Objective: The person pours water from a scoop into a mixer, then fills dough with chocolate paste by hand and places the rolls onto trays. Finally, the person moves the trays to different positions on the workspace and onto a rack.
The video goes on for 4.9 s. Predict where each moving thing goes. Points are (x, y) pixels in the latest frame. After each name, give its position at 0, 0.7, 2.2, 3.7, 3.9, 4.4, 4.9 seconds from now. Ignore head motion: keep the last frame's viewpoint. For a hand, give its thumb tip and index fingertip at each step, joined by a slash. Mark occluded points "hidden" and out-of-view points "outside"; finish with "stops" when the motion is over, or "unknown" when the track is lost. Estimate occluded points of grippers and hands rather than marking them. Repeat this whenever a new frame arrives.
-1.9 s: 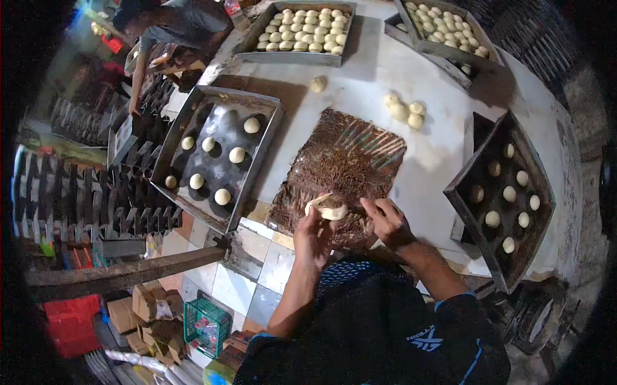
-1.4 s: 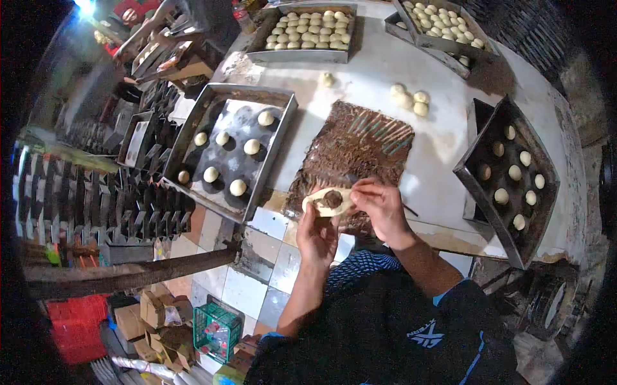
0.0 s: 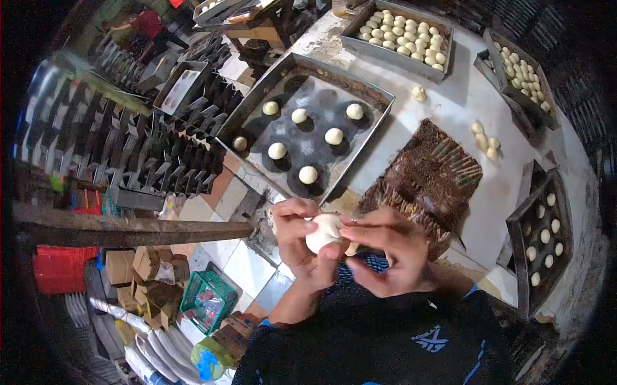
pale dough ball: (325, 234) (308, 165) (324, 94) stops
pale dough ball: (270, 108) (270, 108) (403, 191) (382, 208) stops
thin metal spatula: (457, 238) (457, 238) (457, 238) (453, 198) (457, 186) (458, 190) (468, 192)
left hand: (344, 254)/(313, 219) (317, 155)/(316, 152) (414, 196)/(408, 168) (387, 198)/(396, 190) (382, 198)/(391, 189) (382, 202)/(388, 191) (385, 201)/(391, 190)
right hand: (348, 254)/(345, 229) (295, 137)/(291, 130) (423, 182)/(426, 163) (464, 205)/(463, 202) (468, 195)/(467, 193) (469, 194)/(468, 193) (476, 194)/(476, 194)

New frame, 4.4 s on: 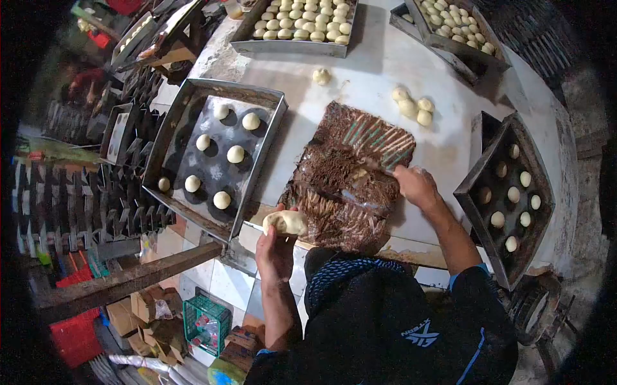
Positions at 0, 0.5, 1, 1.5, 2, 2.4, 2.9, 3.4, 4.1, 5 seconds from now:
pale dough ball: (284, 223) (289, 225) (323, 208) (326, 228) (267, 307) (228, 354) (246, 283) (154, 216) (151, 168) (184, 141)
pale dough ball: (164, 184) (164, 184) (164, 184) (164, 184) (164, 184) (164, 184) (164, 184) (164, 184) (164, 184) (152, 176)
thin metal spatula: (386, 171) (398, 171) (385, 180) (372, 214) (389, 240) stops
left hand: (267, 224)/(282, 206) (271, 223)/(285, 204) (314, 207)/(322, 194) (303, 222)/(317, 214) (286, 302)/(258, 280) (234, 351)/(237, 320) (265, 285)/(249, 248) (170, 234)/(151, 185) (163, 191)/(161, 179) (157, 183)/(148, 172)
right hand: (398, 175)/(398, 173) (406, 173)/(409, 172) (404, 190)/(404, 184) (388, 234)/(383, 218) (273, 314)/(280, 295) (246, 348)/(246, 342) (262, 288)/(260, 269) (182, 229)/(169, 215) (151, 162)/(152, 158) (221, 167)/(220, 154)

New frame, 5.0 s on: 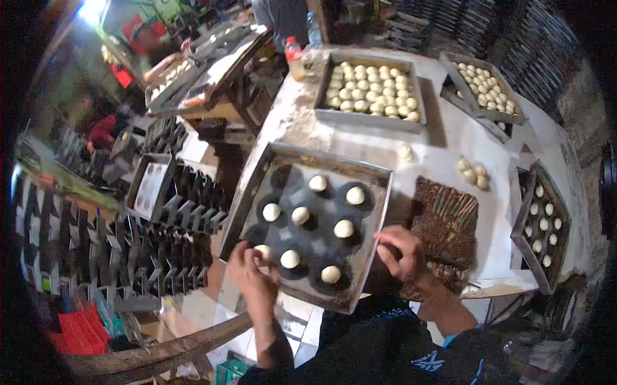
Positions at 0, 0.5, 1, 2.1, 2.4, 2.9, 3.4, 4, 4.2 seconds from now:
pale dough ball: (261, 254) (449, 261) (410, 349) (418, 300) (409, 308) (408, 308) (413, 305) stops
thin metal spatula: (467, 282) (467, 282) (467, 282) (454, 250) (458, 235) (457, 229) (464, 218) (456, 220) (459, 210)
left hand: (272, 262)/(262, 250) (455, 270)/(447, 251) (411, 357)/(417, 341) (415, 307)/(415, 287) (407, 312)/(404, 293) (404, 311)/(404, 294) (410, 308)/(409, 291) (414, 308)/(405, 290) (412, 306)/(404, 288)
right hand: (379, 246)/(374, 233) (465, 281)/(468, 255) (426, 336)/(418, 326) (466, 252)/(464, 250) (469, 239)/(467, 238) (468, 230)/(466, 229) (472, 221)/(469, 219) (463, 217)/(462, 217) (464, 213)/(462, 213)

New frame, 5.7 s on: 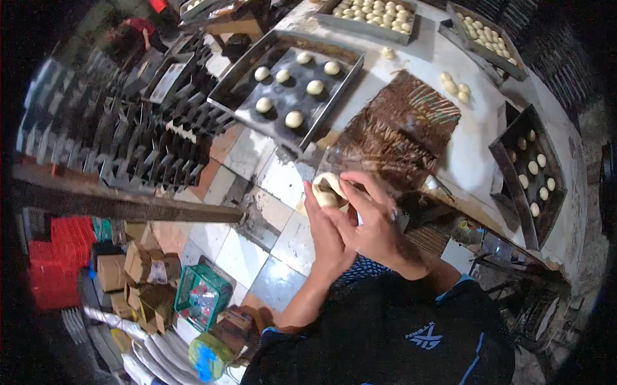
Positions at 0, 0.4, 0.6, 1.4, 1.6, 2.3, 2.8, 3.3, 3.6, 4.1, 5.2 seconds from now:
pale dough ball: (329, 191) (281, 250) (287, 201) (266, 105) (238, 110) (235, 96) (240, 93) stops
pale dough ball: (450, 87) (450, 87) (450, 87) (450, 87) (450, 87) (450, 87) (450, 87) hidden hidden hidden (332, 182)
left hand: (350, 208)/(310, 180) (288, 258)/(275, 235) (315, 203)/(283, 176) (300, 75)/(286, 69) (253, 85)/(250, 93) (193, 122)/(188, 119) (231, 91)/(226, 89) (289, 93)/(283, 90) (290, 114)/(283, 113) (275, 196)/(272, 192) (338, 168)/(349, 165)
right hand: (331, 208)/(344, 181) (290, 246)/(289, 227) (294, 211)/(291, 187) (286, 91)/(283, 83) (250, 83)/(244, 74) (233, 106)/(229, 91) (396, 59)/(404, 52) (454, 75)/(457, 71) (470, 69)/(474, 69) (464, 47)/(465, 40) (360, 142)/(352, 142)

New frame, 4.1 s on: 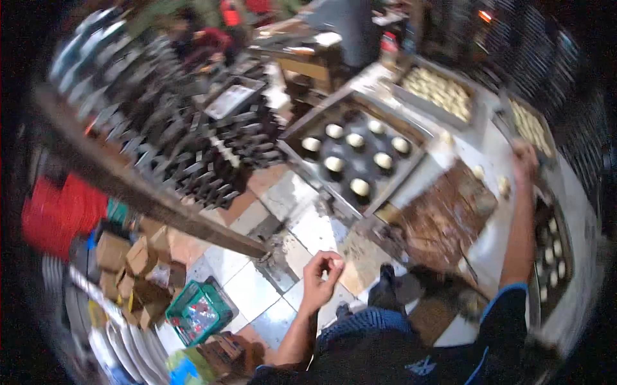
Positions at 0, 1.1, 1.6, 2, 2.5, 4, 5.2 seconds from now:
pale dough ball: hidden (390, 254) (376, 266) (357, 247) (346, 257) (350, 256) (439, 225)
thin metal spatula: (469, 265) (469, 265) (470, 255) (459, 218) (428, 209) (451, 221) (472, 267)
left hand: (344, 261)/(341, 257) (405, 249)/(411, 247) (381, 262)/(388, 253) (361, 242)/(363, 229) (347, 253)/(351, 241) (349, 251)/(352, 240) (440, 214)/(445, 209)
right hand: (515, 147)/(517, 141) (430, 232)/(421, 229) (467, 267)/(469, 259) (460, 240)/(458, 225) (433, 216)/(429, 212) (444, 233)/(443, 235) (465, 229)/(461, 224)

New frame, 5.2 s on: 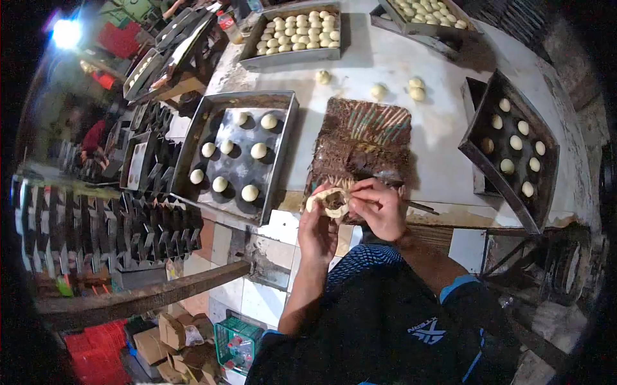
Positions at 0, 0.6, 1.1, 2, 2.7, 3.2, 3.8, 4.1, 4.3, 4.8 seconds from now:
pale dough ball: (328, 202) (231, 329) (215, 318) (188, 197) (218, 120) (223, 118) stops
left hand: (310, 199)/(322, 184) (232, 340)/(224, 305) (227, 317)/(203, 308) (203, 169)/(202, 176) (178, 177)/(174, 172) (184, 176)/(180, 173) (192, 182)/(188, 177) (190, 179)/(186, 175) (190, 179)/(185, 175) (172, 172)/(168, 164)
right hand: (353, 199)/(348, 192) (237, 333)/(232, 330) (214, 328)/(205, 321) (201, 181)/(201, 172) (210, 127)/(209, 115) (209, 142)/(208, 137) (221, 140)/(221, 138) (227, 140)/(228, 136) (217, 152)/(219, 140) (278, 167)/(293, 150)

